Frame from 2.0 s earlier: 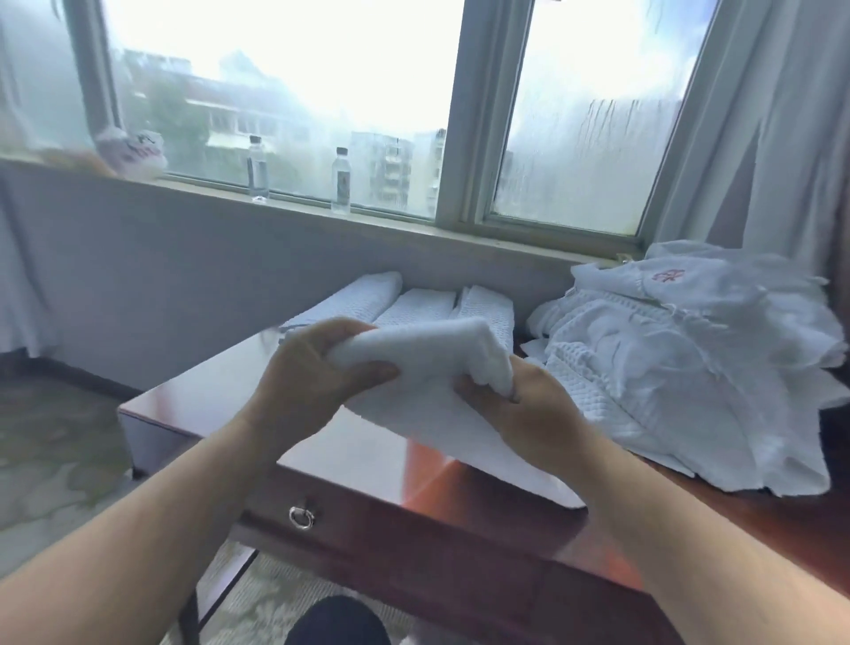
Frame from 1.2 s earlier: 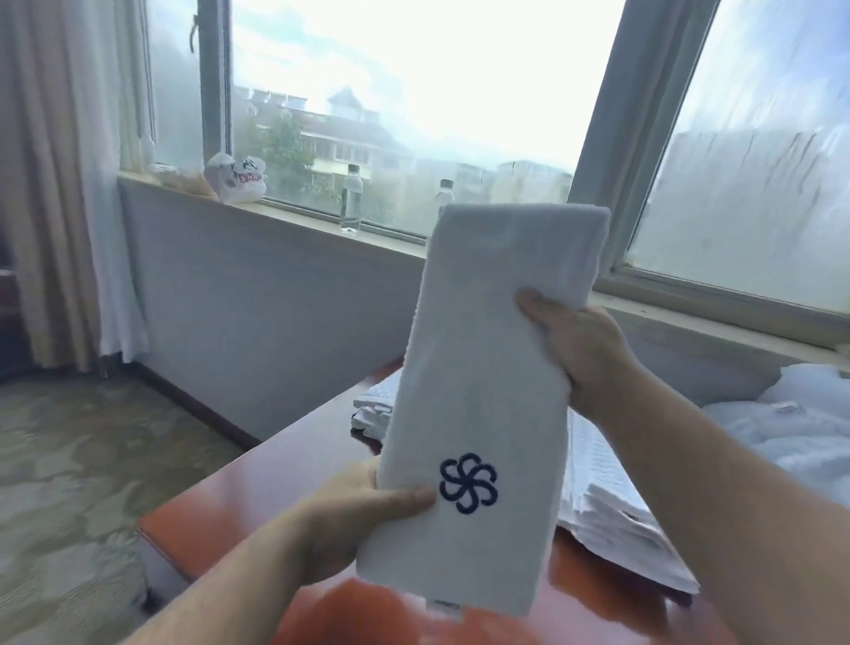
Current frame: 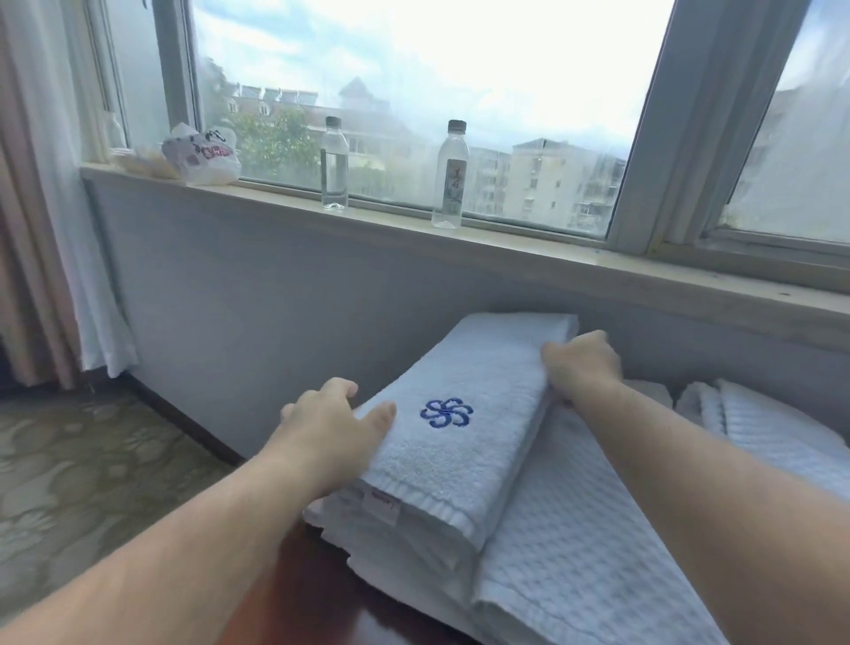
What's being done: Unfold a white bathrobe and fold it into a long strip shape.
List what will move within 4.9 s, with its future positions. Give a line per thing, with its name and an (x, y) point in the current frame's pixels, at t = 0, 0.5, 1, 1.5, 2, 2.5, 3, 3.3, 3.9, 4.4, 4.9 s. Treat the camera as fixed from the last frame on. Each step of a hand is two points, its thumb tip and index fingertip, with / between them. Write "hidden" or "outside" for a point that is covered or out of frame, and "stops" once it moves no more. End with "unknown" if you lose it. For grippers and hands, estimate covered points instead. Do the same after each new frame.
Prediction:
folded white towel with blue flower logo: (465, 406) (466, 403) (442, 373) stops
left hand: (389, 393)/(362, 384) (490, 465)/(418, 387) outside/(419, 505) unknown
right hand: (556, 354)/(570, 356) (499, 359)/(498, 348) (728, 564)/(696, 494) unknown

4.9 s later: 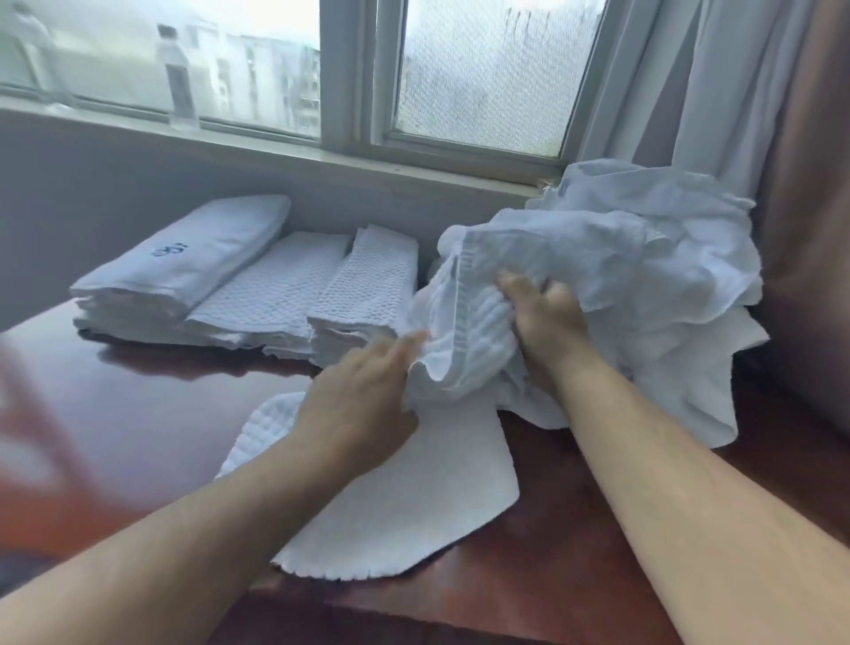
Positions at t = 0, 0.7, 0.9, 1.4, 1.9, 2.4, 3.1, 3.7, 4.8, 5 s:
white waffle-textured towel: (418, 426) (474, 398) (472, 446) (466, 482) (544, 484) (528, 518) (480, 481) (497, 498) (508, 514) (513, 521)
left hand: (410, 401)/(423, 324) (453, 460)/(466, 417) (473, 387)/(457, 422) (475, 445)/(460, 430) (490, 461)/(489, 381) (481, 473)/(461, 455) (410, 419)/(412, 409) (429, 444)/(394, 375) (367, 434)/(346, 434) (412, 436)/(369, 396)
right hand: (498, 274)/(487, 290) (619, 353)/(621, 325) (563, 384)/(566, 426) (516, 403)/(515, 408) (620, 391)/(633, 383) (533, 428)/(539, 440) (516, 391)/(559, 373) (482, 464)/(493, 420) (516, 404)/(531, 421) (534, 415)/(534, 434)

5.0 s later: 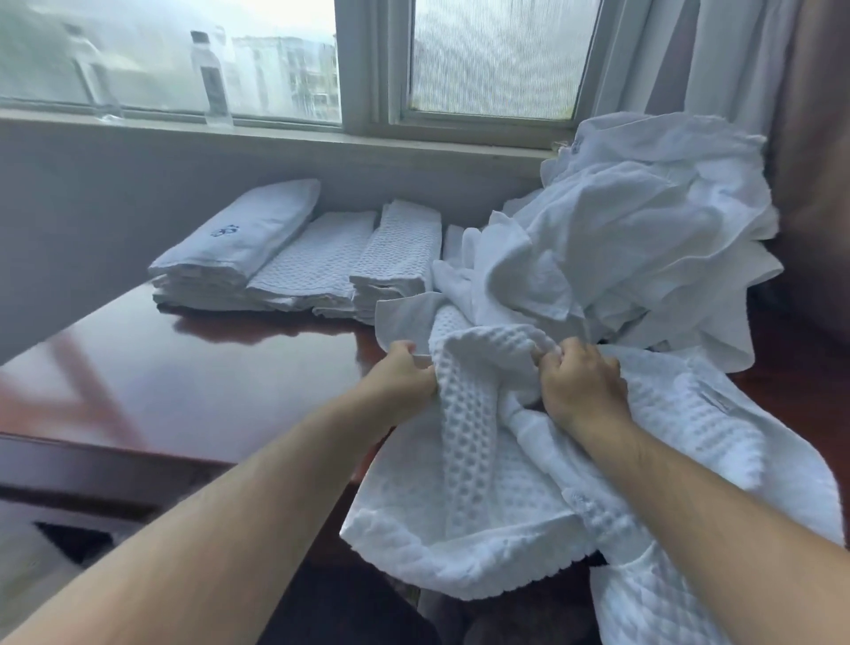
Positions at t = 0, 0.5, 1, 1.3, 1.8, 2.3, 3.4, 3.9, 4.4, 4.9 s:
white waffle-textured towel: (545, 459) (499, 442) (522, 451) (551, 454) (529, 444) (545, 460) (546, 488) (545, 501) (514, 487) (493, 493)
left hand: (450, 366)/(409, 339) (272, 365)/(319, 346) (517, 404)/(518, 354) (547, 439)/(536, 366) (556, 542)/(542, 493) (538, 489)/(533, 466) (571, 413)/(561, 387) (528, 359)/(532, 352) (418, 362)/(434, 338) (398, 364)/(394, 335)
right hand: (557, 345)/(558, 365) (510, 321)/(513, 332) (587, 407)/(616, 413) (588, 402)/(644, 386) (591, 410)/(612, 410) (585, 415)/(602, 405) (624, 400)/(637, 418) (629, 374)/(667, 359) (505, 370)/(504, 347) (505, 359)/(500, 353)

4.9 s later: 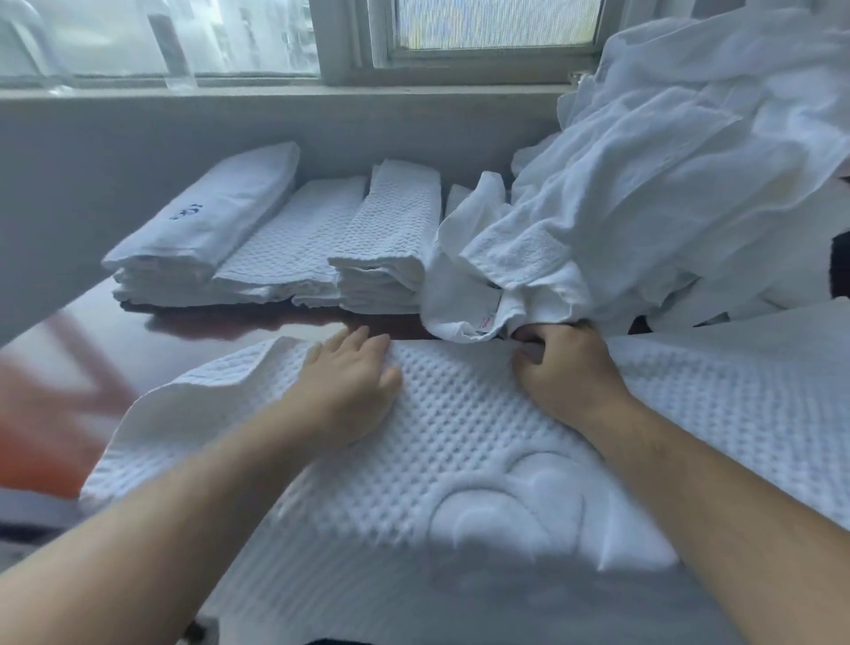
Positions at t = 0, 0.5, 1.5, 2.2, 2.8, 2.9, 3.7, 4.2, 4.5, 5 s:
white waffle-textured towel: (511, 512) (561, 512) (569, 477) (603, 498) (615, 512) (613, 517) (585, 485) (620, 500) (631, 509) (620, 515)
left hand: (392, 362)/(387, 325) (601, 361)/(557, 319) (579, 304)/(581, 270) (652, 397)/(665, 372) (689, 427)/(713, 390) (668, 428)/(699, 413) (656, 377)/(651, 364) (688, 387)/(686, 396) (730, 425)/(727, 413) (727, 455)/(742, 419)
right hand: (520, 348)/(514, 340) (690, 360)/(709, 388) (658, 306)/(668, 333) (770, 299)/(786, 315) (819, 345)/(805, 337) (848, 356)/(838, 357) (802, 327)/(785, 319) outside outside outside

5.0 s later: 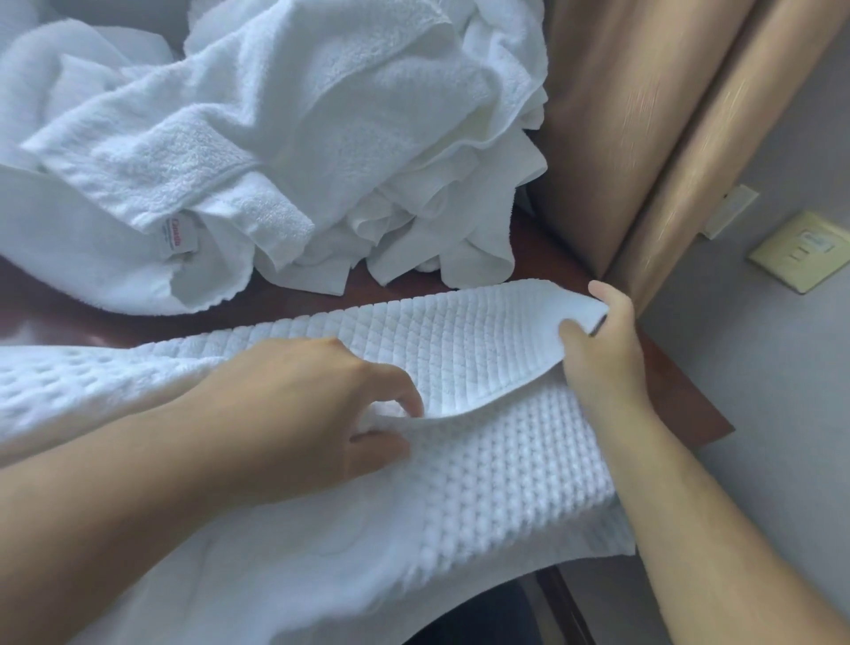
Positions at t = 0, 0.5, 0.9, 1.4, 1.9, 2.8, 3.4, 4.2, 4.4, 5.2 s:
white waffle-textured towel: (325, 512) (311, 510) (329, 556) (313, 563) (225, 590) (232, 519) (113, 569) outside outside (56, 582)
left hand: (417, 439)/(437, 384) (406, 368)/(397, 376) (461, 473)/(442, 468) (460, 485)/(435, 480) (137, 547)/(148, 359) outside unknown
right hand: (569, 324)/(589, 281) (597, 314)/(579, 303) (632, 352)/(626, 312) (462, 327)/(474, 309) (342, 354)/(351, 391) (213, 308)/(238, 300) outside outside outside outside/(8, 324)

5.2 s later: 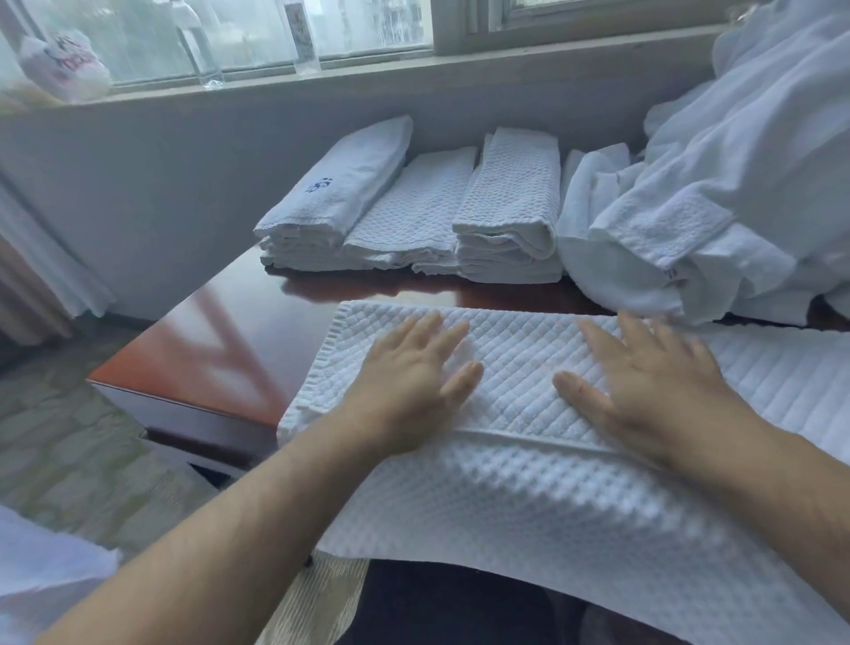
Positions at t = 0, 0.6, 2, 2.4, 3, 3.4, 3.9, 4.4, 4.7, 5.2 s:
white waffle-textured towel: (611, 459) (607, 441) (757, 493) (780, 456) (821, 444) (797, 432) (708, 399) (609, 378) (600, 363) (603, 365)
left hand: (476, 362)/(465, 318) (547, 376)/(528, 319) outside outside outside outside (671, 352)/(648, 296) (387, 339)/(370, 330) (408, 259)/(384, 247) (377, 275)/(373, 235)
right hand: (559, 367)/(581, 318) (631, 370)/(647, 321) outside outside outside outside (779, 363)/(778, 356) (512, 353)/(512, 350) (512, 353)/(510, 353) (518, 360)/(513, 357)

